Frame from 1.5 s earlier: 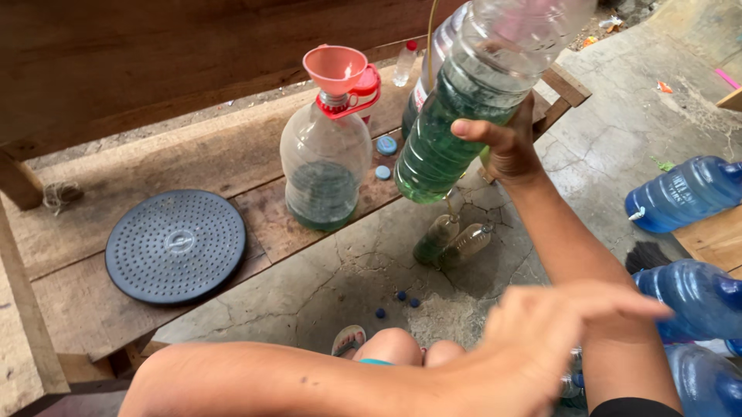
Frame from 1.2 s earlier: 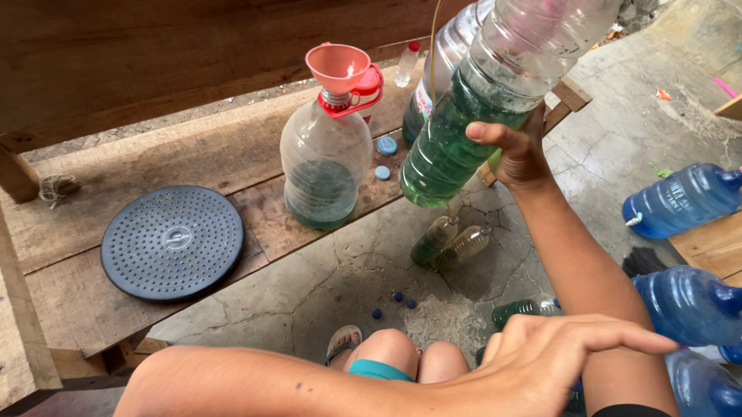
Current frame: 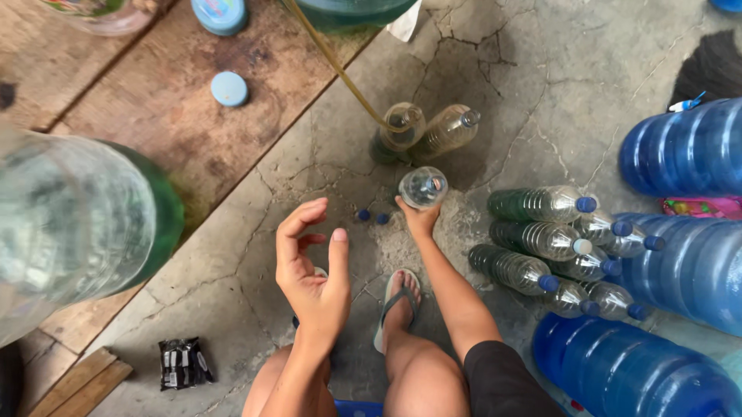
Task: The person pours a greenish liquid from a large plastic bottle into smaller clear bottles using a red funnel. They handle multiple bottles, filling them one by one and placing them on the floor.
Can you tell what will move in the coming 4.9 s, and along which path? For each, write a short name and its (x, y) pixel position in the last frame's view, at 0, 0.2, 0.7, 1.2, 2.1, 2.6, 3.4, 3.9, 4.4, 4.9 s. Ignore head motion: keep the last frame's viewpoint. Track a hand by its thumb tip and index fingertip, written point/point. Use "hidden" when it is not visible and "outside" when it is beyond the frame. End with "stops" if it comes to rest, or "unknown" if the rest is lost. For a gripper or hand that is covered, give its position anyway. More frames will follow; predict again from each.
clear plastic bottle of green liquid: (421, 189) (422, 188) (418, 189) (418, 189) (404, 200) (406, 195) (438, 239) (508, 307) (495, 319) (495, 319)
small dark blue bottle cap: (381, 218) (381, 218) (382, 215) (427, 223) hidden hidden (473, 259) (533, 321) hidden hidden
left hand: (341, 230)/(319, 208) (348, 222)/(328, 198) (492, 309)/(503, 237) (377, 226)/(347, 176) (303, 210)/(291, 182) (297, 208)/(288, 180) (297, 198)/(287, 168) (299, 196)/(290, 167) (296, 197)/(289, 170) (300, 202)/(290, 175)
right hand: (394, 195)/(430, 176) (394, 198)/(425, 181) (379, 219)/(377, 197) (419, 218)/(428, 208) (439, 211)/(424, 203) (414, 195)/(432, 192) (465, 252)/(475, 251) (529, 320)/(537, 313) (535, 271)/(540, 276) (403, 106)/(413, 108)

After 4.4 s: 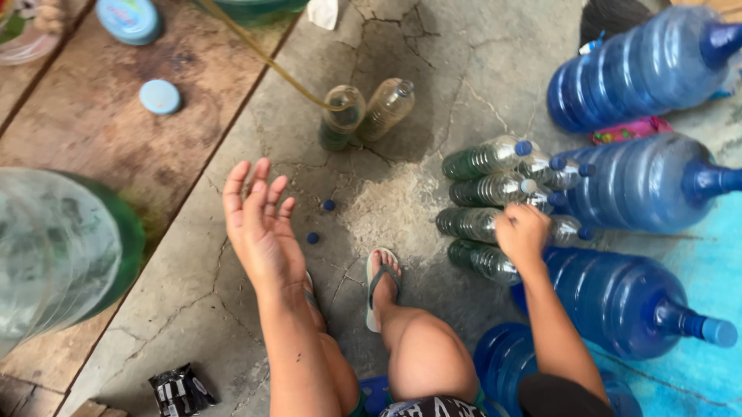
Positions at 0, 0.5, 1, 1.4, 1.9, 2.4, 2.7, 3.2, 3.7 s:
thin yellowish siphon hose: (269, 63) (262, 53) (342, 27) (341, 31) (365, 24) (416, 22) (412, 21) (383, 29) (334, 31)
left hand: (257, 186)/(245, 163) (262, 190)/(247, 167) (253, 191)/(240, 171) (259, 187)/(246, 167) (261, 188)/(247, 167) (260, 189)/(246, 168) (261, 189)/(248, 168) (265, 187)/(251, 166) (344, 175)/(356, 154)
right hand: (498, 215)/(503, 218) (343, 88)/(353, 88) (374, 96)/(371, 97) (374, 95)/(363, 94) (380, 85)/(375, 82) (418, 87)/(414, 88) (413, 86)/(418, 86) (422, 76)/(430, 79) (385, 244)/(375, 198)

